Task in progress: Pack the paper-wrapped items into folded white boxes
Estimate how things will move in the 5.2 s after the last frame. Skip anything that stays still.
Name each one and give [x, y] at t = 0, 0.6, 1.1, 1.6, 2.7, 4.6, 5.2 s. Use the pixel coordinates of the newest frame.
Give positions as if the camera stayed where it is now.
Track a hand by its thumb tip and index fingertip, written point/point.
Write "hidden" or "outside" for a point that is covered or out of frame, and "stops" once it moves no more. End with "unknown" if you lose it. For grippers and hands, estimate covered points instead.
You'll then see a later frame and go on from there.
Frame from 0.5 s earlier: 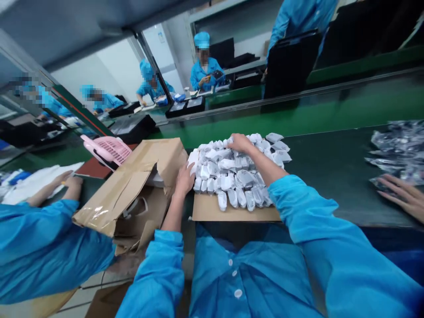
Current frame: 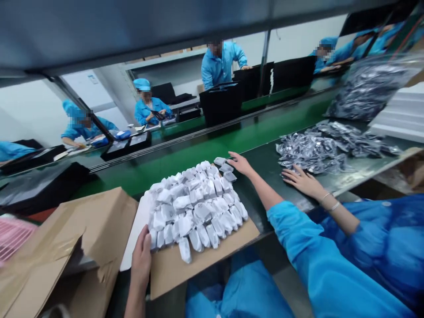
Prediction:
white folding box: [137, 228] [137, 228] [140, 214] [127, 222] [183, 246] [173, 230] [178, 217]
left hand: [147, 232]/[146, 224] [166, 227]/[153, 220] [146, 227]/[139, 221] [139, 230]/[133, 226] [170, 251]/[177, 239] [192, 241]/[160, 218] [188, 218]/[172, 202]
right hand: [225, 158]/[226, 154] [220, 164]/[218, 164] [224, 156]/[223, 151] [173, 254]/[168, 235] [206, 242]/[189, 222] [180, 235]/[176, 217] [178, 213]/[174, 203]

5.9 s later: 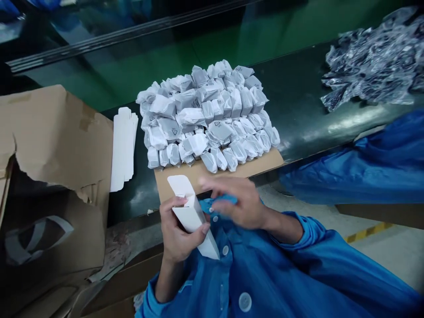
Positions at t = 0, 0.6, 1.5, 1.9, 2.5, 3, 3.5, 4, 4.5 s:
white folding box: [193, 221] [200, 223] [199, 226] [164, 200] [172, 222] [175, 216] [194, 206] [190, 208] [190, 203]
paper-wrapped item: hidden hidden hidden hidden hidden [238, 229] [247, 205] [218, 188] [215, 183]
left hand: [208, 219]/[184, 203] [212, 217]/[185, 200] [203, 214]/[179, 199] [132, 199]/[103, 195] [179, 227]/[157, 207] [185, 219]/[158, 199] [206, 209]/[197, 190] [203, 203]/[198, 182] [200, 199]/[196, 177]
right hand: [208, 203]/[193, 183] [191, 209]/[187, 195] [195, 220]/[187, 204] [201, 216]/[190, 196] unknown

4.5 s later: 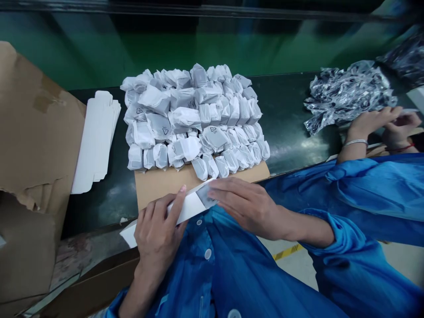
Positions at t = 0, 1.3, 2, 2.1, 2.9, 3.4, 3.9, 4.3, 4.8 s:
white folding box: [174, 212] [295, 126] [295, 126] [295, 126] hidden hidden hidden hidden hidden
white folding box: hidden [95, 132] [194, 200] [185, 190] [209, 147] [177, 220] [190, 221] [184, 226] [185, 230]
left hand: [186, 208]/[185, 186] [98, 152]/[102, 146] [154, 198]/[153, 180] [149, 189]/[156, 188] [125, 233]/[83, 169] [189, 210]/[175, 193] [202, 211]/[171, 184] [194, 223]/[184, 196] [190, 221]/[177, 194]
right hand: [220, 204]/[207, 194] [285, 79]/[277, 74] [199, 209]/[187, 188] [196, 204]/[185, 166] [218, 177]/[220, 148] [200, 199]/[182, 189] [187, 200]/[183, 196] [191, 222]/[182, 214] [185, 232]/[173, 218]

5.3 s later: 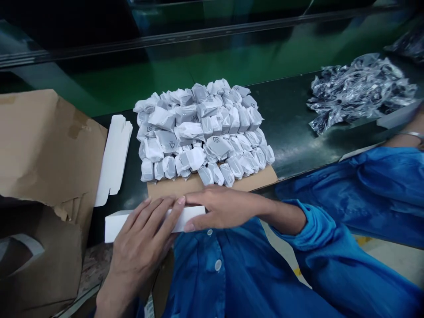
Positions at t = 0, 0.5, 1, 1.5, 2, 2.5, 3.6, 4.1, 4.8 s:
white folding box: [156, 222] [159, 208] [149, 218] [142, 222] [156, 202] hidden hidden hidden hidden
paper-wrapped item: [195, 158] [188, 161] [196, 193] [191, 196] hidden hidden hidden hidden hidden
white folding box: hidden hidden hidden hidden hidden [113, 153] [207, 217] [215, 223] [180, 229]
left hand: [174, 222]/[179, 202] [178, 203]/[185, 183] [160, 221]/[190, 211] [165, 220]/[191, 212] [190, 209]/[198, 206] [121, 170]/[124, 164] [170, 225]/[173, 214] [180, 223]/[186, 218] [194, 216]/[175, 198]
right hand: [189, 219]/[181, 204] [195, 157]/[184, 152] [204, 197]/[198, 184] [190, 198]/[185, 192] [196, 180]/[194, 171] unknown

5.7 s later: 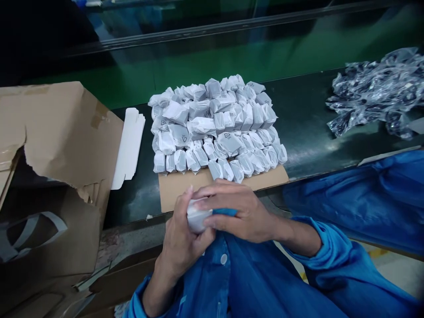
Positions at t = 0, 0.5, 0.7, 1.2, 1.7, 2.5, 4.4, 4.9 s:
white folding box: [197, 217] [196, 227] [179, 218] [173, 209] [175, 195] [168, 214] [169, 202] [171, 195]
paper-wrapped item: [229, 143] [229, 143] [229, 143] [229, 143] [225, 145] [214, 194] [197, 203] hidden
left hand: [210, 217]/[191, 186] [206, 226]/[195, 196] [187, 205]/[162, 194] [190, 215]/[196, 197] [197, 193]/[200, 173] [193, 211]/[209, 211] [180, 209]/[174, 233] [184, 192]/[180, 203]
right hand: [201, 220]/[193, 213] [197, 224]/[187, 220] [195, 243]/[195, 196] [209, 207]/[203, 184] [230, 149]/[220, 133] [221, 204]/[218, 195] [207, 222]/[192, 198] [195, 209]/[178, 190]

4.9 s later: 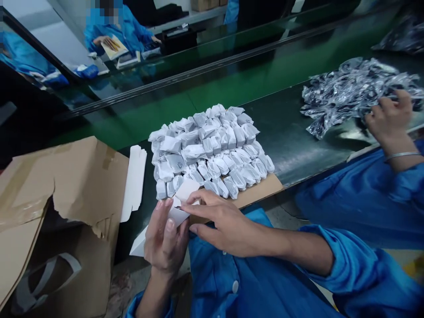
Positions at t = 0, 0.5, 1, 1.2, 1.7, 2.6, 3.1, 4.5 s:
white folding box: [169, 216] [198, 200] [295, 141] [295, 141] [295, 141] hidden hidden hidden
white folding box: hidden hidden [132, 173] [130, 171] [204, 231] [214, 200] [192, 240] [180, 246]
left hand: [183, 212]/[172, 221] [198, 214]/[175, 226] [148, 184]/[139, 182] [131, 184]/[133, 185] [168, 235]/[159, 210] [175, 250]/[156, 218] [203, 230]/[184, 214] [190, 233]/[170, 217]
right hand: [191, 226]/[175, 211] [217, 194]/[221, 206] [277, 100]/[286, 97] [222, 147]/[216, 129] [211, 241]/[208, 230] [230, 218]/[226, 195] [202, 230]/[189, 216] [192, 262]/[181, 231]

